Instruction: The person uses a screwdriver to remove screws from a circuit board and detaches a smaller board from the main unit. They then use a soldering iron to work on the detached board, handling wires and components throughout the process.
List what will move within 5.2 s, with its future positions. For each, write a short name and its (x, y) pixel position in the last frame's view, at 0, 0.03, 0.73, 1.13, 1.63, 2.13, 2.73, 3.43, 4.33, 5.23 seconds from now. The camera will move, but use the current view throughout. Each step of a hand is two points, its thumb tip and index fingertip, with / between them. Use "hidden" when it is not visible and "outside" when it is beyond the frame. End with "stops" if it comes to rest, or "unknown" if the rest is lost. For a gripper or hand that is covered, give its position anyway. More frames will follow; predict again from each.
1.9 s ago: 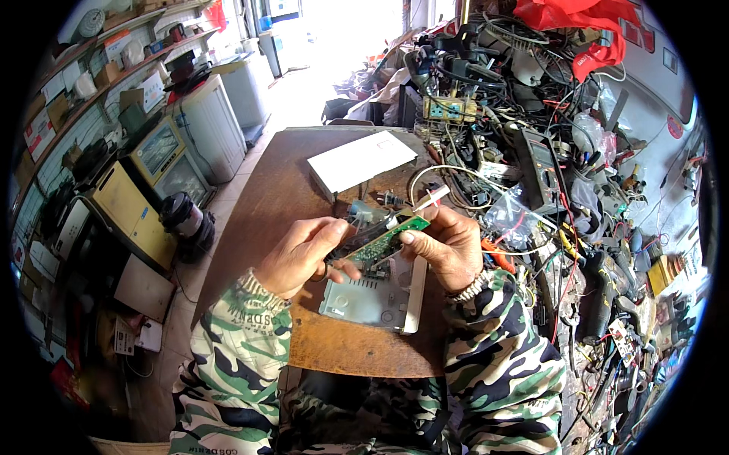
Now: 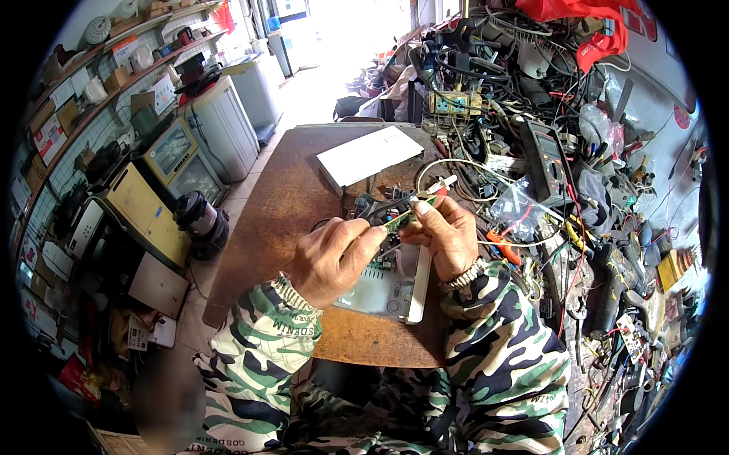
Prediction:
small orange and green circuit board with wires: (398, 218) (398, 218) (400, 220) (397, 215) (401, 211) (394, 217) (401, 211) (393, 213) (408, 218) (432, 196)
left hand: (373, 248)/(380, 227) (373, 250)/(382, 230) (379, 251)/(364, 203) (371, 240)/(361, 204) (371, 229)/(371, 206) (385, 233)/(374, 208) (371, 235)/(363, 197) (359, 229)/(347, 184) (335, 204)/(340, 190) (339, 201)/(343, 196)
right hand: (422, 204)/(418, 207) (421, 205)/(417, 206) (427, 234)/(418, 184) (424, 223)/(417, 184) (433, 207)/(434, 199) (430, 211)/(434, 204) (435, 202)/(436, 202) (427, 201)/(428, 197) (447, 198)/(441, 182) (476, 188)/(474, 184)

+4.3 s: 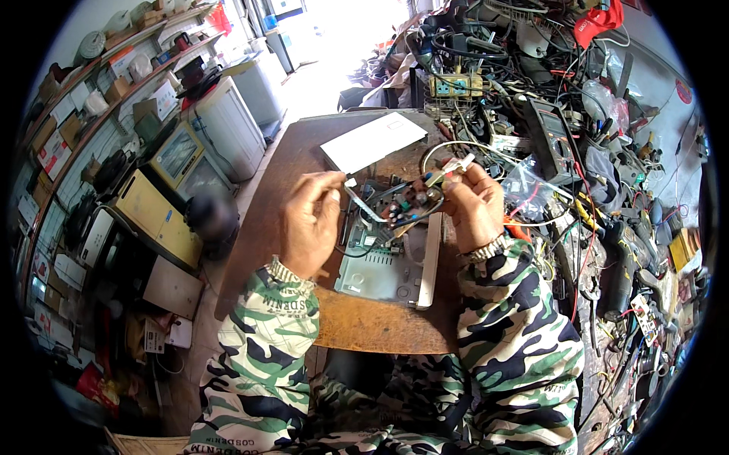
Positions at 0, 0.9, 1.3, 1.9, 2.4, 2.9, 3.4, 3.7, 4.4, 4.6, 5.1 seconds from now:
small orange and green circuit board with wires: (410, 201) (433, 177) (444, 165) (425, 186) (432, 190) (430, 194) (438, 183) (417, 193) (419, 200) (408, 206) (387, 186)
left hand: (335, 191)/(340, 177) (341, 189)/(345, 185) (347, 165)/(351, 168) (363, 174)/(360, 184) (357, 159)/(366, 164) (367, 181)/(367, 190) (318, 155)/(330, 147) (372, 210)/(375, 182) (388, 222)/(387, 200) (382, 224)/(381, 210) (394, 221)/(397, 204)
right hand: (449, 178)/(441, 163) (478, 167)/(475, 164) (479, 165)/(481, 164) (461, 180)/(460, 177) (464, 181)/(461, 178) (457, 184)/(457, 181) (473, 173)/(469, 167) (450, 185)/(448, 168) (448, 192)/(448, 167) (435, 194)/(435, 168) (401, 221)/(406, 186)

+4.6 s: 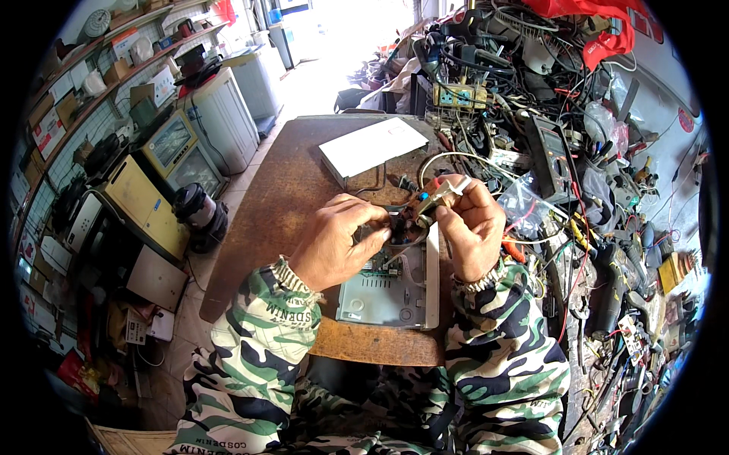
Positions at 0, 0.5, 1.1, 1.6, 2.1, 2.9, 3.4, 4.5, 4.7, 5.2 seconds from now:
small orange and green circuit board with wires: (410, 216) (391, 195) (383, 190) (385, 197) (399, 213) (400, 226) (394, 222) (395, 221) (395, 220) (408, 203)
left hand: (382, 233)/(382, 218) (394, 231)/(398, 213) (382, 217)/(384, 211) (376, 220)/(374, 222) (376, 221)/(381, 198) (383, 215)/(385, 192) (374, 213)/(378, 189) (376, 217)/(376, 187) (380, 222)/(381, 187) (363, 215)/(372, 188)
right hand: (439, 207)/(441, 180) (403, 232)/(412, 197) (411, 222)/(405, 206) (422, 199)/(409, 202) (424, 198)/(416, 217) (421, 207)/(413, 221) (418, 212)/(405, 206) (419, 210)/(407, 199) (420, 208)/(410, 198) (431, 202)/(427, 188)

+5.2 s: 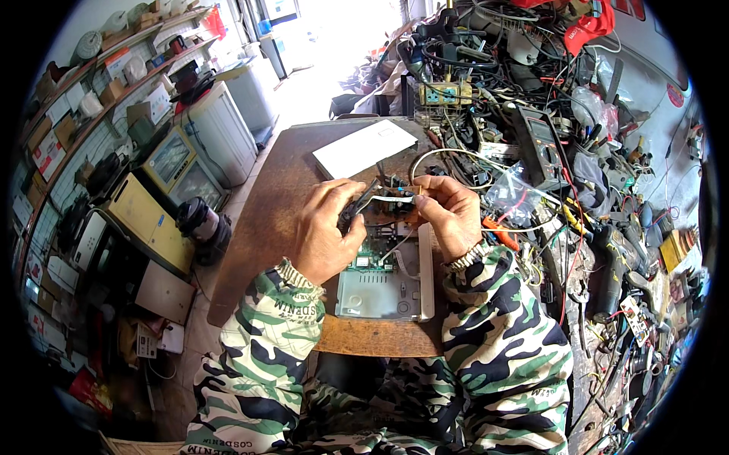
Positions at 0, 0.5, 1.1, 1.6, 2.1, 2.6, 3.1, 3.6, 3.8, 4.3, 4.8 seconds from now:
small orange and green circuit board with wires: (394, 200) (394, 202) (395, 211) (381, 217) (376, 223) (366, 208) (346, 195) (354, 203) (357, 204) (357, 189) (365, 188)
left hand: (352, 215)/(358, 189) (356, 214)/(358, 201) (371, 228)/(376, 223) (375, 230)/(370, 214) (363, 213)/(360, 209) (350, 210)/(359, 199) (316, 195)/(329, 181) (323, 202)/(333, 184) (323, 201)/(335, 185) (346, 201)/(343, 188) (347, 214)/(347, 193)
right hand: (416, 197)/(412, 184) (413, 197)/(411, 183) (404, 210)/(403, 196) (394, 216)/(390, 198) (383, 232)/(382, 194) (371, 215)/(378, 183) (347, 220)/(349, 164) (357, 227)/(371, 182) (358, 228)/(371, 183) (372, 201)/(358, 187) (387, 189)/(361, 205)

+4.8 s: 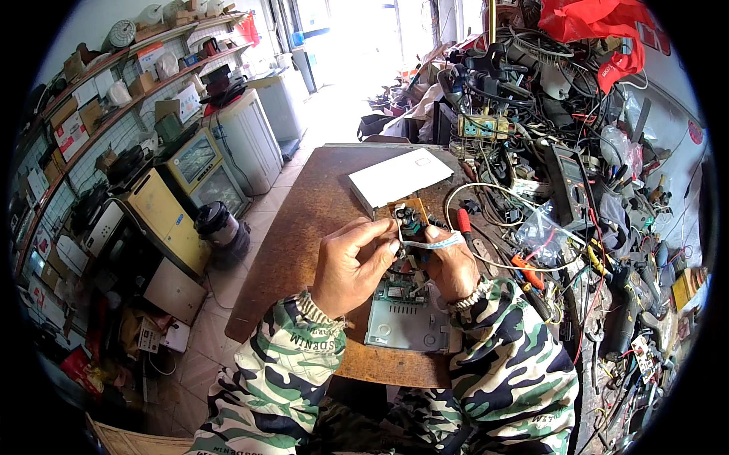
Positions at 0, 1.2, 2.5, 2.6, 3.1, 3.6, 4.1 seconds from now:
small orange and green circuit board with wires: (410, 220) (398, 235) (400, 234) (401, 234) (406, 232) (429, 230) (398, 223)
left hand: (390, 244)/(392, 222) (368, 227)/(379, 212) (372, 227)/(382, 214) (372, 227)/(382, 215) (379, 226)/(389, 208) (381, 225)/(387, 237) (389, 233)/(399, 214)
right hand: (433, 224)/(403, 236) (395, 259)/(418, 215) (395, 259)/(420, 217) (395, 259)/(420, 217) (394, 259)/(426, 217) (409, 241)/(445, 210) (394, 265)/(427, 224)

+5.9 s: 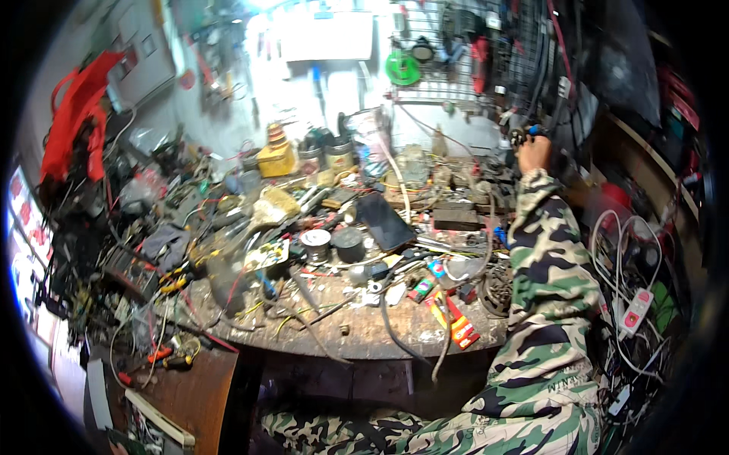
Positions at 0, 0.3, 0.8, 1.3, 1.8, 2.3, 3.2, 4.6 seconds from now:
small orange and green circuit board with wires: hidden (139, 440) (136, 438) (139, 445) (140, 444) (140, 444) (144, 443) (127, 426)
blue-handled soldering iron: (532, 133) (534, 115) (82, 334) (124, 382) (124, 387) (127, 391) (127, 395) (119, 408)
left hand: (125, 449)/(113, 437) (127, 443)/(116, 429) (126, 437)/(116, 425) (130, 442)/(119, 431) (130, 443)/(122, 432) (131, 441)/(122, 432) (135, 441)/(126, 433) (148, 438)/(121, 429)
right hand: (525, 131)/(524, 134) (455, 127)/(456, 125) (82, 331)/(79, 318) (113, 363)/(117, 379) (114, 368)/(118, 386) (120, 382)/(123, 388) (120, 385)/(124, 392) (134, 432)/(110, 400)

